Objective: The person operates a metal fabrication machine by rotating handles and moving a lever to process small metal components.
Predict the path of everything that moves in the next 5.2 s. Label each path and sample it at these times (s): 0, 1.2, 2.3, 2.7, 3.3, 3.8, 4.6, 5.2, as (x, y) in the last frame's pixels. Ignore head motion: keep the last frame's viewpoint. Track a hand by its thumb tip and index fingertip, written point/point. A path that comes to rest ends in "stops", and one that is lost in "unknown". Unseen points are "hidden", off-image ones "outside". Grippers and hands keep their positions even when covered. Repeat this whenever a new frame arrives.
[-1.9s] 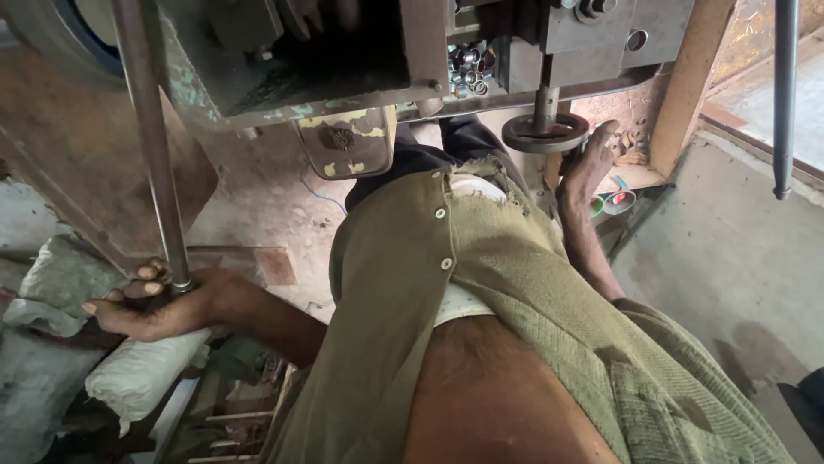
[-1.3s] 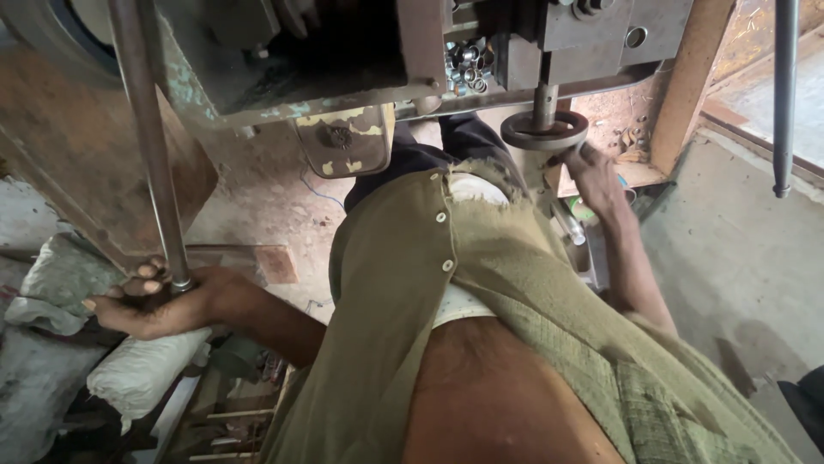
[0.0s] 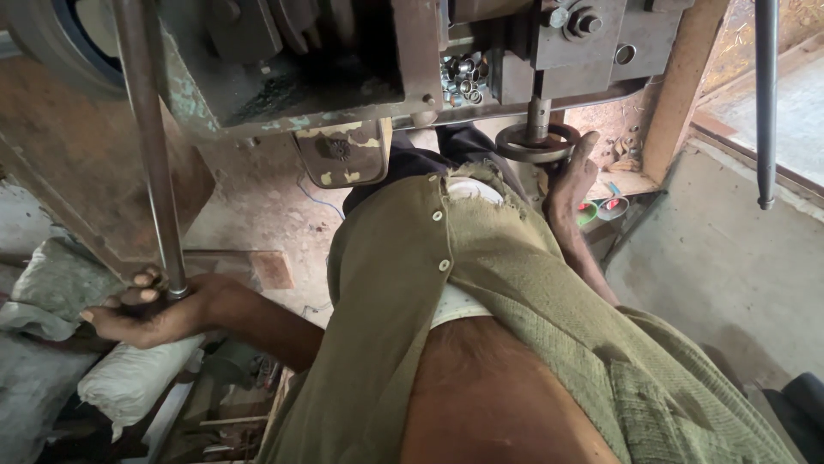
left hand: (93, 325)/(127, 301) (142, 270)/(86, 301) (86, 331)/(99, 296) (97, 330)/(97, 296) (148, 266)/(91, 306) (170, 261)/(107, 306) (94, 329)/(110, 296) (93, 334)/(105, 298)
right hand: (598, 134)/(556, 130) (517, 170)/(511, 161) (588, 138)/(551, 131) (607, 135)/(553, 139) (541, 140)/(533, 147) (528, 145)/(516, 137) (585, 140)/(551, 134) (604, 131)/(552, 133)

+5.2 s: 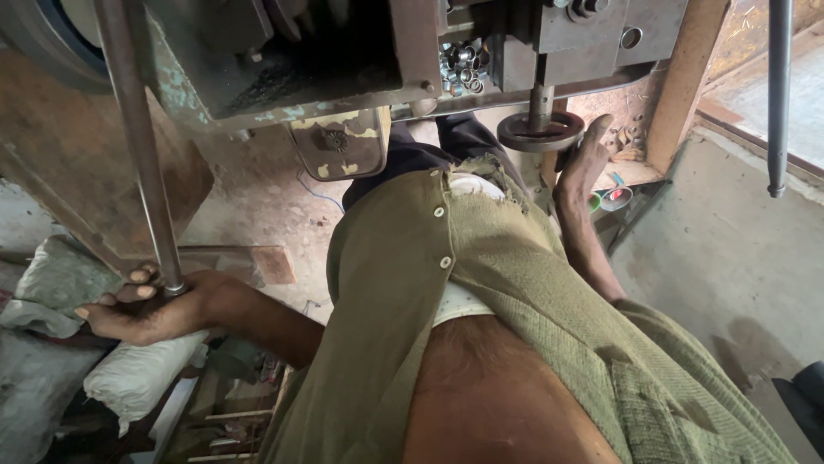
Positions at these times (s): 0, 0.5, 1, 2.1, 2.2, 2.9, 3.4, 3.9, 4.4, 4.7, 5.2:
left hand: (97, 330)/(109, 295) (97, 322)/(93, 286) (134, 263)/(82, 308) (102, 325)/(111, 294) (103, 326)/(114, 295) (118, 314)/(97, 294) (118, 317)/(99, 288) (94, 320)/(140, 305) (88, 324)/(130, 303) (98, 323)/(135, 303) (134, 273)/(81, 307)
right hand: (611, 122)/(557, 124) (567, 142)/(554, 140) (521, 137)/(516, 130) (612, 124)/(561, 124) (614, 118)/(561, 126) (532, 164)/(524, 165) (504, 150)/(507, 143) (545, 138)/(529, 151) (611, 123)/(560, 122) (584, 133)/(546, 140) (542, 168)/(524, 173)

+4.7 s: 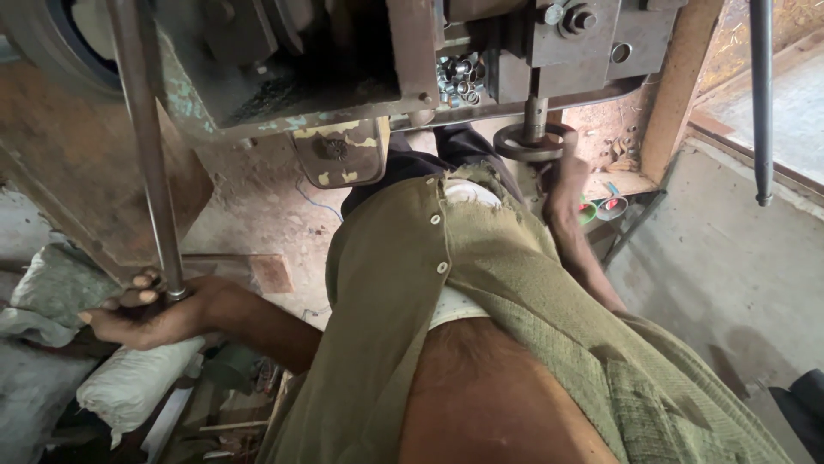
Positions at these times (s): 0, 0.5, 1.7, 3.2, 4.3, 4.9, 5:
long steel lever: (148, 148) (147, 148) (110, 111) hidden outside outside outside
metal handwheel: (534, 140) (534, 138) (522, 139) (410, 144) (550, 155) (513, 122) (486, 109)
left hand: (92, 329)/(130, 309) (130, 279)/(76, 312) (72, 335)/(116, 316) (10, 316)/(27, 289) (122, 155)/(130, 128) (196, 110)/(177, 110) (184, 131)/(170, 135)
right hand: (574, 140)/(538, 148) (535, 175)/(517, 180) (576, 129)/(539, 126) (413, 159)/(403, 143) (521, 158)/(512, 142) (498, 137)/(494, 132) (476, 128)/(473, 124)

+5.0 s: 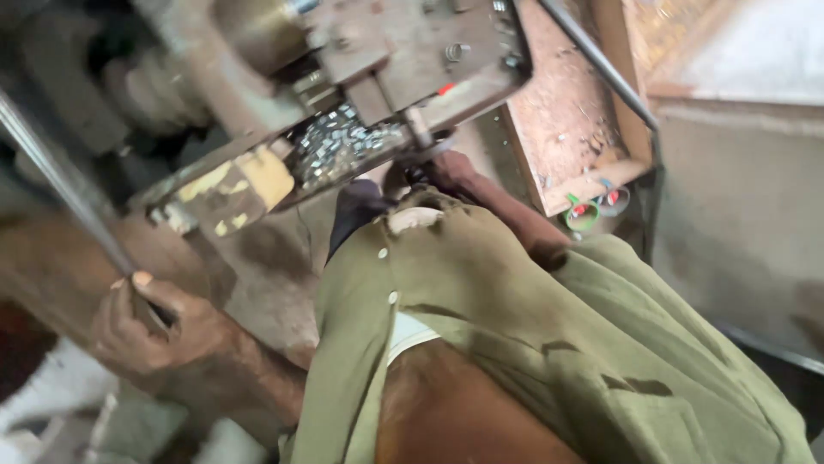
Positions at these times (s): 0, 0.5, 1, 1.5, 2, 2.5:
long steel lever: (67, 193) outside outside outside outside (57, 368)
left hand: (132, 273)/(127, 280) (313, 289)/(345, 195) outside/(519, 427) (436, 404)/(438, 374) (185, 316)/(179, 311) (170, 350)/(168, 322)
right hand: (422, 164)/(420, 162) (357, 193)/(358, 188) (360, 196)/(364, 191) (364, 199)/(371, 191) (423, 158)/(433, 152) (432, 162)/(445, 154)

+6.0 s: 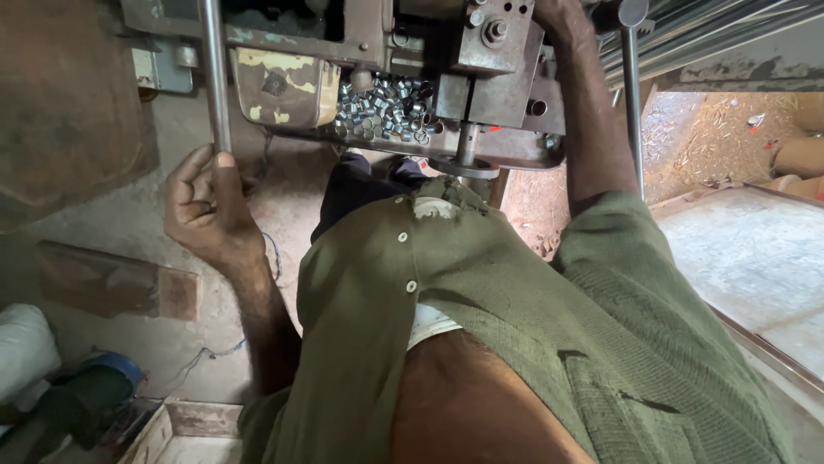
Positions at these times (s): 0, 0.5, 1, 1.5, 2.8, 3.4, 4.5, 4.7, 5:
long steel lever: (216, 84) (208, 68) (214, 65) (169, 41) (192, 45) (200, 61) (224, 78) (225, 87) (229, 86)
small metal ring: (537, 108) (537, 108) (537, 108) (536, 96) hidden (517, 138) hidden hidden hidden
left hand: (220, 159)/(208, 149) (217, 159)/(204, 148) (217, 160)/(206, 149) (197, 173)/(185, 163) (208, 171)/(196, 161) (213, 171)/(202, 162) (238, 177)/(214, 153) (254, 186)/(216, 146) (253, 185)/(219, 143)

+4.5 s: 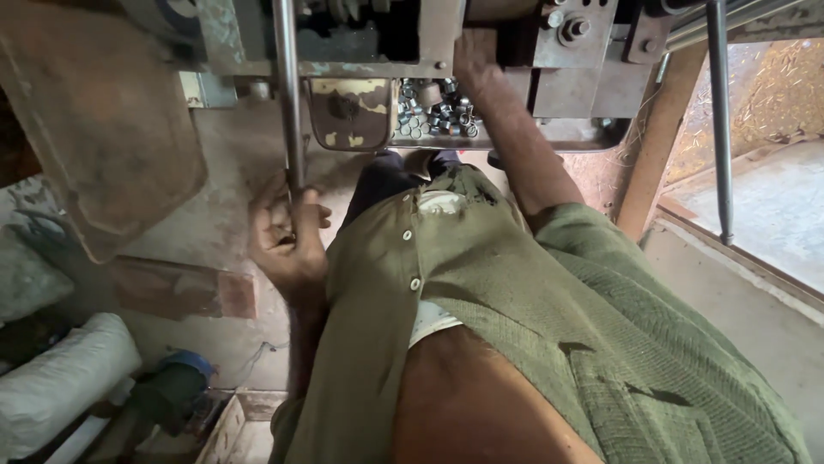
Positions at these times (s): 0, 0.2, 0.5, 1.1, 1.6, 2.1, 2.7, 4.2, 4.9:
long steel lever: (290, 103) (291, 112) (295, 110) (253, 107) (160, 119) (153, 108) (146, 67) (109, 47) (112, 51)
metal handwheel: (533, 159) (533, 159) (533, 159) (533, 159) (533, 159) (497, 157) (498, 130) (510, 124) (511, 107)
left hand: (309, 195)/(285, 173) (323, 202)/(287, 167) (322, 201)/(289, 164) (223, 200)/(219, 189) (68, 237)/(82, 216) (64, 267)/(89, 242) (53, 260)/(70, 230) outside/(25, 244) outside/(16, 243)
right hand: (451, 55)/(457, 33) (451, 42)/(458, 33) (457, 48)/(463, 30) (492, 208)/(488, 194) (514, 198)/(516, 199) (471, 163)/(471, 165) (470, 169)/(454, 161) (518, 188)/(507, 186) (534, 163)/(501, 174)

